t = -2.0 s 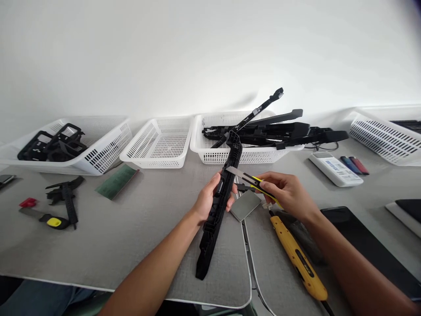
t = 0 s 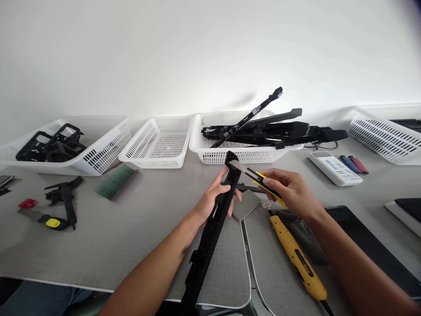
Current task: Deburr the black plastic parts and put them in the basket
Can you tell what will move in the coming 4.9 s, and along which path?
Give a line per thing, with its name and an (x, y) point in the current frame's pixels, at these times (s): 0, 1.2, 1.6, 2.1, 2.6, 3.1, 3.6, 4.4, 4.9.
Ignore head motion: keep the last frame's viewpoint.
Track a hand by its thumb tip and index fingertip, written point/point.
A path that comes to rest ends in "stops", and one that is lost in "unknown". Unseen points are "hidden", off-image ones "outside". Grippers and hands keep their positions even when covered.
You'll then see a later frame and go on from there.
long black plastic part: (212, 227) (211, 227) (210, 228) (210, 226) (211, 228) (211, 228) (211, 229) (212, 224) (215, 218)
yellow utility knife: (263, 182) (269, 174) (267, 179) (264, 178) (270, 175) (270, 175) (269, 175) (261, 180) (260, 181)
left hand: (230, 184)/(230, 166) (229, 185)/(235, 169) (229, 185)/(235, 169) (228, 183)/(233, 167) (230, 186)/(235, 169) (230, 185)/(234, 168) (232, 187)/(236, 170) (222, 180)/(229, 164) (223, 171)/(237, 179)
right hand: (258, 179)/(253, 181) (266, 173)/(262, 172) (263, 175)/(258, 176) (259, 177)/(254, 178) (264, 174)/(259, 175) (264, 175)/(259, 175) (264, 176)/(259, 176) (253, 181)/(251, 174) (253, 183)/(248, 179)

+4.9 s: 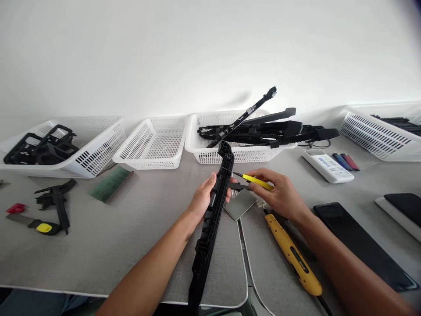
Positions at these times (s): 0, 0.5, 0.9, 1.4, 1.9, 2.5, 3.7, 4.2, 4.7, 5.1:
long black plastic part: (212, 219) (222, 206) (219, 201) stops
yellow utility knife: (256, 181) (260, 176) (257, 179) (248, 195) (251, 187) (257, 177) (261, 173) (253, 183) (248, 200) (262, 173)
left hand: (219, 171)/(233, 179) (223, 175)/(236, 185) (220, 173)/(234, 181) (218, 171)/(231, 178) (217, 171)/(230, 180) (218, 171)/(231, 181) (213, 169)/(230, 177) stops
right hand: (249, 183)/(244, 178) (252, 178)/(248, 171) (250, 182)/(246, 175) (252, 201)/(237, 197) (254, 191)/(241, 187) (256, 182)/(246, 178) (258, 173)/(253, 174) (251, 183)/(248, 187) (247, 197)/(244, 202) (260, 171)/(256, 174)

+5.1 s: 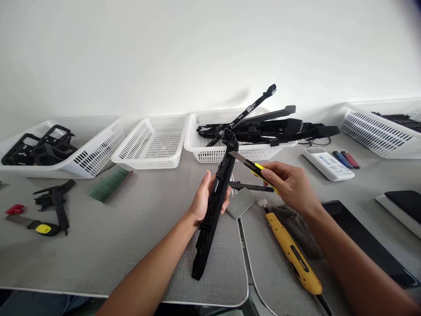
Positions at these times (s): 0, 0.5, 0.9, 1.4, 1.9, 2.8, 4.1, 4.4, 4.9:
long black plastic part: (216, 200) (215, 199) (214, 198) (220, 179) (225, 165) (225, 165) (226, 169) (228, 164) (217, 147)
yellow utility knife: (262, 172) (253, 185) (252, 202) (254, 184) (256, 182) (254, 187) (261, 175) (261, 172) (259, 176)
left hand: (211, 168)/(232, 177) (203, 165)/(226, 173) (205, 164)/(228, 172) (216, 172)/(231, 173) (218, 173)/(230, 179) (216, 169)/(222, 182) (219, 171)/(229, 183) (229, 181)/(239, 188) (224, 176)/(227, 192)
right hand: (260, 169)/(256, 173) (245, 189)/(240, 184) (247, 204)/(240, 203) (249, 186)/(245, 184) (250, 181)/(246, 177) (249, 189)/(246, 193) (255, 176)/(252, 176) (255, 172)/(252, 172) (253, 176)/(250, 175)

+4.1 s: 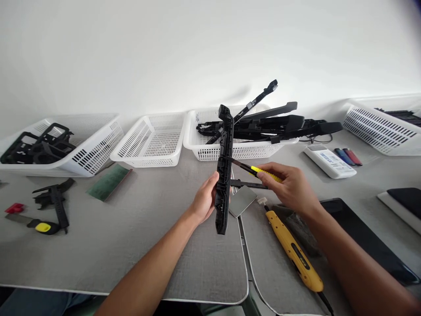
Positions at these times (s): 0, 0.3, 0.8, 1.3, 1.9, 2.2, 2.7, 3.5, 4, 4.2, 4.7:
long black plastic part: (225, 167) (228, 161) (217, 144) (212, 143) (230, 152) (235, 159) (228, 153) (216, 164) stops
yellow utility knife: (261, 173) (261, 170) (259, 174) (253, 189) (262, 175) (264, 174) (251, 181) (250, 188) (246, 193) (249, 189) (253, 178)
left hand: (218, 169)/(228, 181) (228, 178)/(239, 186) (224, 174)/(226, 190) (215, 168)/(214, 187) (232, 186)/(228, 201) (229, 197)/(231, 202) (214, 169)/(227, 163) (209, 170)/(212, 157) (210, 171)/(214, 158) (210, 171)/(213, 157) (213, 173)/(214, 159)
right hand: (255, 173)/(252, 174) (255, 170)/(252, 169) (253, 173)/(250, 172) (250, 190)/(246, 193) (257, 176)/(256, 178) (257, 176)/(254, 175) (244, 180)/(241, 178) (245, 191)/(241, 191) (242, 197)/(238, 197) (244, 192)/(240, 193) (248, 178)/(247, 180)

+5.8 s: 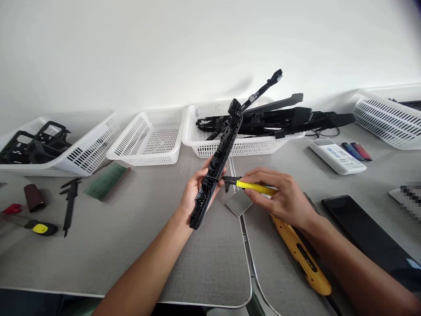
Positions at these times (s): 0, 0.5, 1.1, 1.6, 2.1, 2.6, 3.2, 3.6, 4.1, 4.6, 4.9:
long black plastic part: (218, 162) (215, 161) (226, 165) (219, 163) (219, 164) (221, 162) (223, 162) (219, 159) (220, 158) (220, 163) (222, 173)
yellow utility knife: (251, 187) (243, 206) (267, 167) (251, 195) (253, 188) (253, 185) (267, 166) (246, 193) (255, 186) (268, 168) (265, 172)
left hand: (210, 169)/(212, 153) (207, 168)/(210, 152) (216, 174)/(222, 160) (210, 171)/(214, 155) (211, 171)/(212, 155) (211, 170)/(213, 156) (211, 171)/(215, 158) (209, 170)/(210, 155) (210, 170)/(211, 155) (210, 172)/(217, 161) (214, 172)/(225, 170)
right hand: (245, 189)/(240, 187) (239, 207)/(234, 209) (259, 168)/(257, 167) (245, 198)/(244, 198) (248, 185)/(244, 192) (250, 180)/(245, 185) (261, 165)/(258, 169) (240, 195)/(237, 198) (248, 186)/(245, 190) (264, 166)/(258, 163) (265, 182)/(253, 151)

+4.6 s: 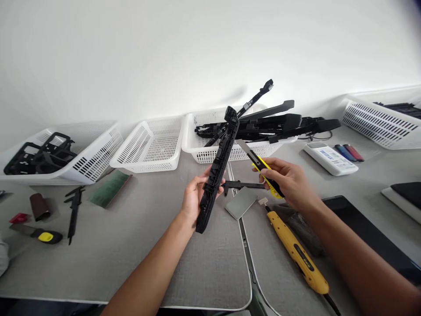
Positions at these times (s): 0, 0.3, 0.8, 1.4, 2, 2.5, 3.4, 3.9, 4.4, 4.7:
long black plastic part: (219, 168) (221, 177) (219, 177) (219, 177) (218, 177) (219, 178) (218, 238) (227, 248) (219, 246) (214, 244)
yellow utility knife: (264, 171) (262, 175) (263, 180) (271, 165) (258, 177) (246, 176) (252, 184) stops
gray and white sanding sponge: (241, 203) (241, 203) (241, 203) (241, 203) (241, 203) (241, 203) (254, 178) (247, 188) (246, 185) (240, 193)
left hand: (209, 177)/(216, 166) (213, 176)/(223, 174) (211, 176)/(221, 174) (211, 175)/(221, 174) (211, 175)/(222, 174) (213, 176)/(221, 172) (235, 187)/(240, 179) (243, 192)/(245, 191) (245, 195)/(244, 204) (236, 186)/(238, 183)
right hand: (260, 170)/(254, 167) (262, 185)/(249, 156) (255, 170)/(252, 157) (273, 161)/(263, 145) (255, 181)/(248, 164) (242, 207)/(230, 197) (244, 183)/(246, 174) (238, 193)/(231, 176) (236, 196)/(228, 176) (234, 205)/(222, 184)

